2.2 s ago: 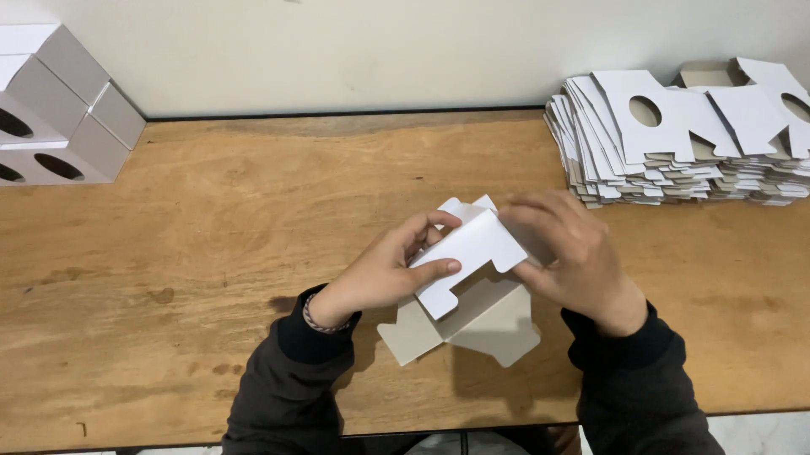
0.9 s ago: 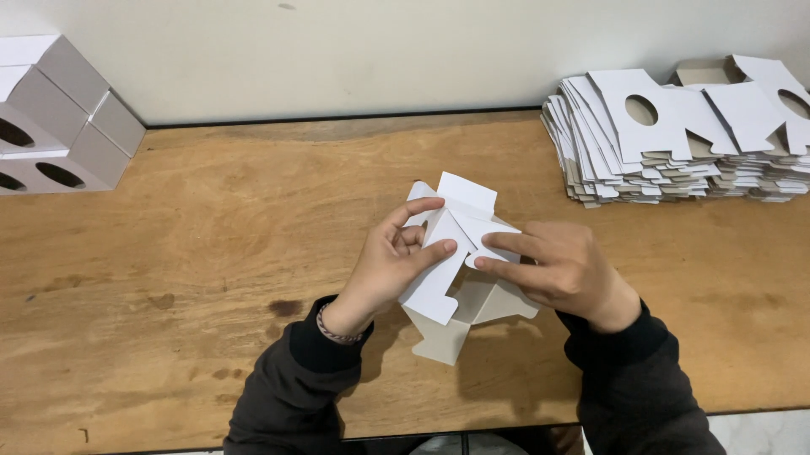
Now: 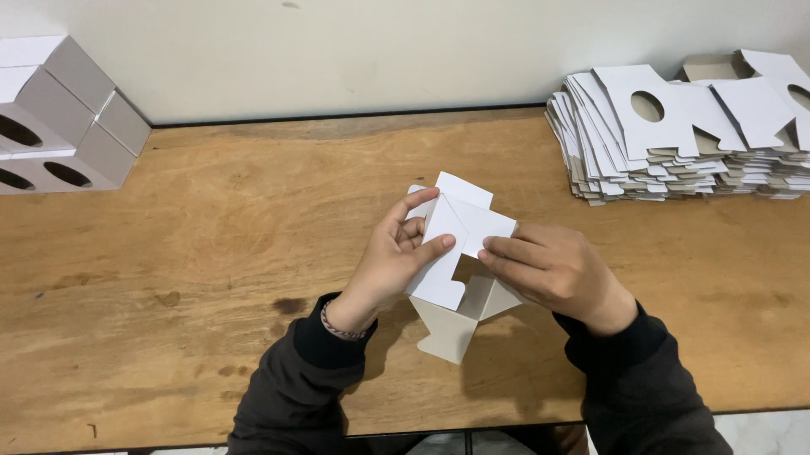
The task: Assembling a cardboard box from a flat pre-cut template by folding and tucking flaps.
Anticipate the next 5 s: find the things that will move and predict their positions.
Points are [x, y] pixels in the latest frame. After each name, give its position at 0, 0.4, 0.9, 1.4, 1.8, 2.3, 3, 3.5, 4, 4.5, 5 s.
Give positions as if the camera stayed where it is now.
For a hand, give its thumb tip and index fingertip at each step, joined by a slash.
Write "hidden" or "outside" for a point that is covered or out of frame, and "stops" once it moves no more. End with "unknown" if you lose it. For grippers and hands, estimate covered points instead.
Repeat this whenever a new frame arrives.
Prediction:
white cardboard box with oval window: [462, 259] [454, 244] [452, 226] [449, 218] [452, 223] [453, 222] [461, 221] [452, 212] [463, 228] [458, 250] [455, 254]
left hand: [454, 239]/[438, 195] [442, 229]/[414, 184] [425, 220]/[394, 175] [449, 240]/[412, 178] [461, 245]/[458, 227] [459, 245]/[459, 225] [464, 273]/[472, 238] [453, 256]/[452, 219] [464, 264]/[463, 222] [455, 278]/[450, 213] [444, 276]/[441, 226]
right hand: [490, 259]/[486, 262] [486, 271]/[478, 264] [491, 295]/[471, 281] [498, 261]/[484, 261] [467, 284]/[470, 248] [465, 282]/[475, 249] [466, 289]/[474, 253] [492, 238]/[498, 225] [468, 284]/[472, 272] [473, 286]/[475, 285] [478, 300]/[476, 278]

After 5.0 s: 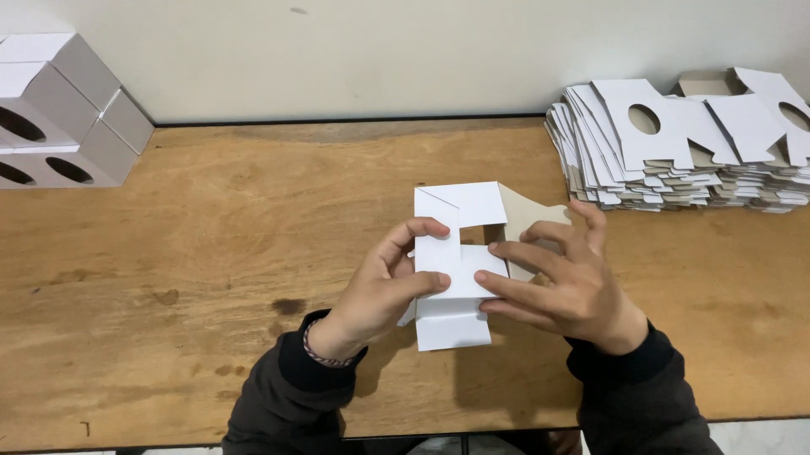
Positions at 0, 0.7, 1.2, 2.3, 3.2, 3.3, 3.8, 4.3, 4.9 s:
white cardboard box with oval window: [458, 257] [475, 257] [475, 250] [462, 232] [462, 255] [463, 252] [454, 246] [448, 265] [456, 233]
left hand: [447, 278]/[444, 229] [469, 301]/[473, 241] [476, 282]/[487, 262] [427, 291]/[447, 292] [450, 270]/[450, 247] [454, 273]/[456, 252] [459, 274]/[464, 255] [452, 286]/[459, 280] [420, 229]/[412, 215]
right hand: [479, 303]/[478, 281] [480, 298]/[480, 258] [487, 278]/[485, 261] [502, 262]/[522, 190] [492, 260]/[492, 217] [496, 245]/[492, 220] [495, 241]/[491, 230] [496, 262]/[497, 261] [507, 234]/[513, 196]

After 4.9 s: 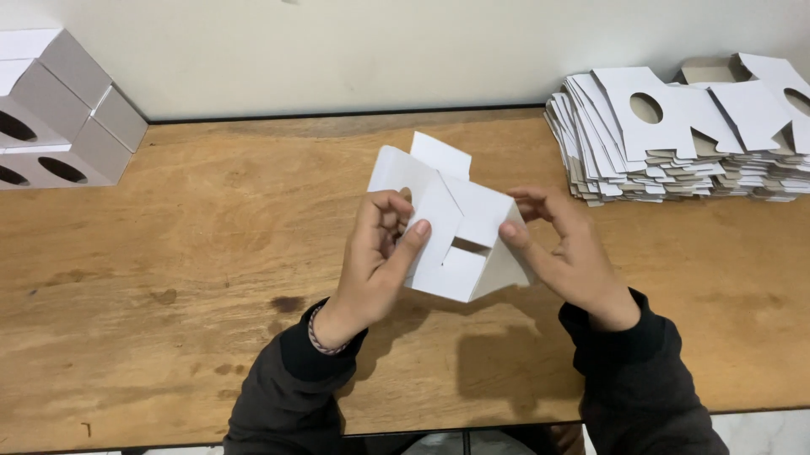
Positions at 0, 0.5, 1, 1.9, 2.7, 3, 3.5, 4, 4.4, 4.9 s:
white cardboard box with oval window: [453, 227] [474, 209] [465, 282] [477, 277] [478, 279] [476, 278] [474, 277] [466, 275] [458, 278] [462, 193]
left hand: [416, 224]/[407, 210] [449, 266]/[426, 229] [440, 331]/[471, 222] [442, 326]/[460, 238] [446, 323]/[466, 237] [445, 321]/[465, 238] [444, 321]/[463, 235] [434, 322]/[459, 233] [424, 319]/[463, 229] [414, 225]/[413, 164]
right hand: [505, 228]/[511, 189] [536, 229]/[570, 185] [526, 255]/[535, 237] [532, 305]/[501, 274] [505, 287]/[497, 270] [501, 284]/[494, 272] [496, 283]/[491, 277] [507, 292]/[487, 248] [499, 271]/[465, 236] [513, 242]/[514, 183]

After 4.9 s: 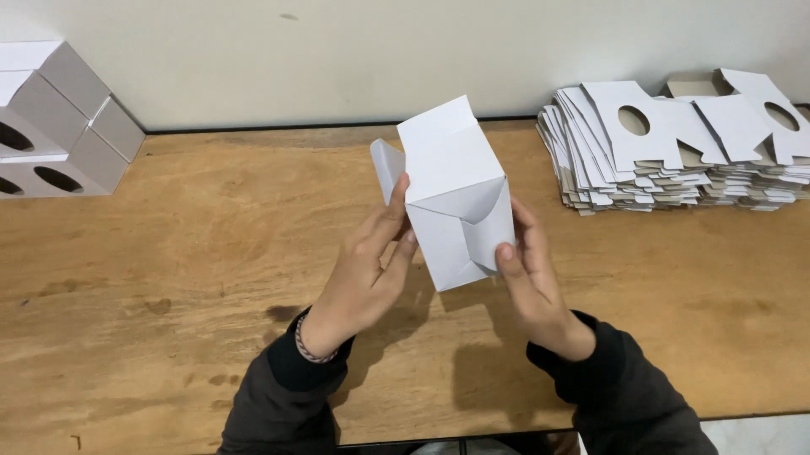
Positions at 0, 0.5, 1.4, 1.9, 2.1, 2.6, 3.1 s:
white cardboard box with oval window: [456, 202] [447, 215] [456, 228] [460, 230] [464, 231] [465, 234] [462, 228]
left hand: [410, 234]/[408, 175] [406, 244]/[410, 182] [439, 266]/[422, 194] [442, 271]/[427, 198] [440, 264]/[431, 191] [455, 265]/[432, 198] [450, 263]/[422, 194]
right hand: [506, 250]/[506, 193] [487, 259]/[497, 215] [496, 260]/[504, 224] [490, 255]/[503, 223] [481, 262]/[516, 199] [502, 243]/[513, 207] [472, 276]/[504, 205]

